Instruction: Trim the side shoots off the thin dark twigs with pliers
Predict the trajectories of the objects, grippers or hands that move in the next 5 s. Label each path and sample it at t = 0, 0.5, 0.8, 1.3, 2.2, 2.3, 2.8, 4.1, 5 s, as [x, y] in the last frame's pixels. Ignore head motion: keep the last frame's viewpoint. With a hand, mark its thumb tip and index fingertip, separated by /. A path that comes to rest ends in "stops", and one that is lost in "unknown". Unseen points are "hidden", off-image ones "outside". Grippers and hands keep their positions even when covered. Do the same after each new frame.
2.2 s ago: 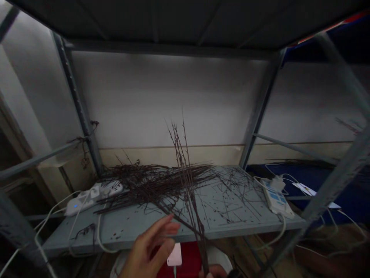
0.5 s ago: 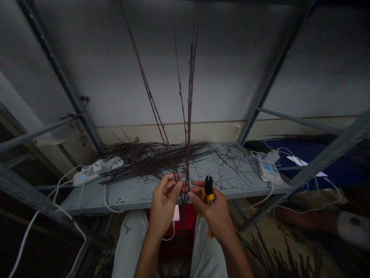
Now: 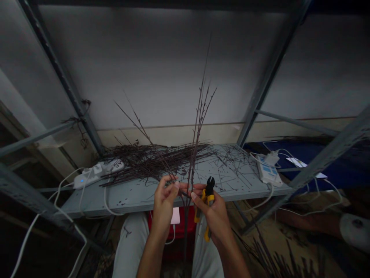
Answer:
thin dark branching twig: [190, 174] [193, 181] [193, 181] [194, 168] [187, 178] [184, 178] [171, 182] [179, 184] [174, 185]
yellow-handled cutting pliers: [209, 201] [214, 199] [215, 200] [215, 201] [206, 203] [205, 203] [193, 205] [203, 206] [196, 205]
left hand: [179, 182]/[178, 179] [194, 207]/[190, 195] [187, 196]/[191, 195] [186, 192]/[188, 206] [180, 192]/[181, 190] [178, 191]/[178, 191] [165, 173]/[165, 181] [181, 186]/[173, 179] [174, 190]/[175, 188]
right hand: [193, 192]/[196, 187] [196, 190]/[201, 183] [196, 190]/[201, 182] [196, 192]/[198, 188] [190, 195]/[192, 198] [189, 194]/[192, 197] [176, 202]/[181, 205] [187, 200]/[189, 200] [183, 201]/[185, 200]

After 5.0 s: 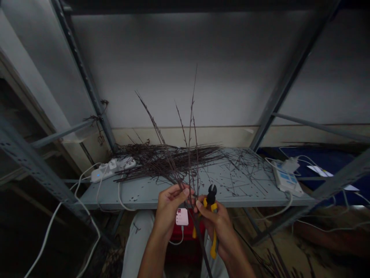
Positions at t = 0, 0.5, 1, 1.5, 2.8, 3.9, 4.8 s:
thin dark branching twig: [188, 185] [195, 187] [211, 200] [211, 202] [199, 194] [204, 196] [193, 194]
yellow-handled cutting pliers: [212, 207] [216, 217] [265, 262] [241, 205] [236, 203] [225, 202] [223, 189]
left hand: [189, 190]/[190, 188] [196, 197]/[197, 195] [215, 213]/[214, 212] [219, 221]/[219, 220] [208, 209]/[210, 209] [200, 196]/[201, 201] [201, 199]/[194, 203]
right hand: [198, 201]/[199, 201] [202, 211]/[201, 209] [237, 243]/[246, 256] [240, 207]/[233, 203] [209, 200]/[214, 199] [205, 204]/[211, 206] [219, 186]/[212, 181]

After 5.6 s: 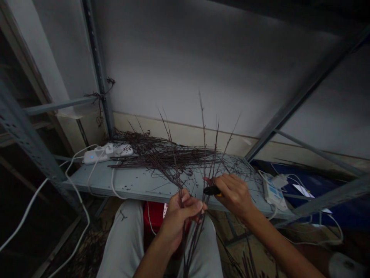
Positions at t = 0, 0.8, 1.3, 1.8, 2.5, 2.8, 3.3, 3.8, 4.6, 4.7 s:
thin dark branching twig: [197, 197] [197, 190] [198, 187] [200, 179] [202, 176] [204, 170] [203, 170] [207, 171] [207, 164] [206, 164]
yellow-handled cutting pliers: [220, 192] [228, 185] [224, 180] [223, 180] [233, 174] [234, 173] [241, 171] [239, 167] [249, 155] [247, 155]
left hand: [204, 203]/[186, 202] [200, 197]/[184, 203] [201, 198]/[185, 203] [205, 185]/[199, 188] [211, 188]/[202, 188] [214, 177]/[209, 178] [213, 174]/[212, 170] [218, 180]/[215, 174] [215, 176]/[212, 172] [216, 176]/[212, 171]
right hand: [214, 186]/[216, 190] [208, 178]/[210, 172] [201, 178]/[207, 175] [202, 178]/[208, 176] [215, 167]/[215, 172] [213, 166]/[214, 172] [220, 173]/[226, 158] [231, 164]/[227, 153] [224, 149]/[226, 149] [223, 149]/[225, 149]

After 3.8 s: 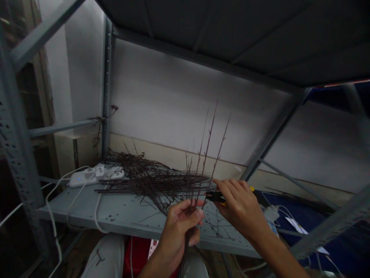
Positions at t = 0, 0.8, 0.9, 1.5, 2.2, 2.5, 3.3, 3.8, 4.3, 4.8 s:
thin dark branching twig: [195, 201] [195, 194] [195, 194] [185, 206] [183, 228] [184, 237] [188, 226] [192, 225] [192, 226] [191, 222]
yellow-handled cutting pliers: [224, 198] [231, 187] [229, 187] [228, 194] [198, 265] [200, 268] [203, 259] [208, 245] [211, 232] [214, 226]
left hand: [204, 211]/[203, 204] [202, 206]/[200, 202] [202, 206]/[200, 200] [186, 219]/[186, 211] [184, 227]/[184, 217] [178, 223]/[178, 215] [182, 226]/[182, 228] [186, 231]/[187, 232] [188, 232]/[189, 234] [188, 233]/[189, 235]
right hand: [217, 194]/[214, 183] [209, 180]/[212, 179] [209, 179]/[211, 179] [211, 189]/[214, 186] [178, 254]/[182, 248] [182, 255]/[185, 251] [187, 245]/[188, 244] [194, 230]/[193, 230] [196, 219]/[197, 220] [197, 213]/[199, 212]

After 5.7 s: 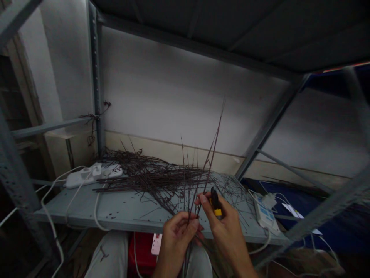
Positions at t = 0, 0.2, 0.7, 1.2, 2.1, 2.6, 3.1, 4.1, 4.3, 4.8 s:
thin dark branching twig: [194, 207] [191, 205] [191, 206] [190, 205] [187, 199] [191, 196] [205, 188] [205, 172] [206, 173] [201, 174]
yellow-handled cutting pliers: [217, 210] [221, 210] [222, 191] [215, 199] [217, 187] [227, 177] [237, 173] [243, 176] [239, 170] [234, 174]
left hand: [198, 221]/[199, 222] [196, 214]/[197, 221] [197, 221]/[198, 232] [193, 217]/[195, 229] [190, 217]/[191, 226] unknown
right hand: [202, 197]/[198, 200] [200, 203]/[206, 185] [207, 192]/[209, 176] [204, 191]/[206, 195] [198, 177]/[197, 187] [207, 167]/[207, 170] [217, 163]/[215, 166] [223, 170]/[223, 165] [234, 170]/[230, 160] [236, 171]/[233, 175]

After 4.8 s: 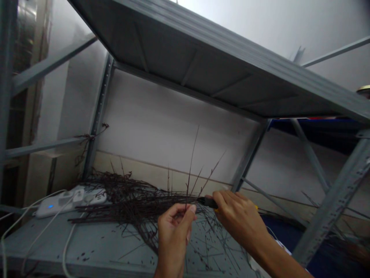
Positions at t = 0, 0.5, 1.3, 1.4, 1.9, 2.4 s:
yellow-handled cutting pliers: [217, 203] [230, 182] [226, 190] [227, 187] [212, 191] [213, 194]
left hand: [197, 203]/[196, 209] [194, 207]/[192, 212] [194, 207]/[195, 210] [193, 205]/[195, 206] [190, 206]/[192, 200] [184, 206]/[187, 200]
right hand: [218, 200]/[216, 204] [222, 184]/[229, 180] [221, 188]/[226, 190] [219, 188]/[223, 187] [213, 192]/[210, 191] [206, 194]/[211, 192]

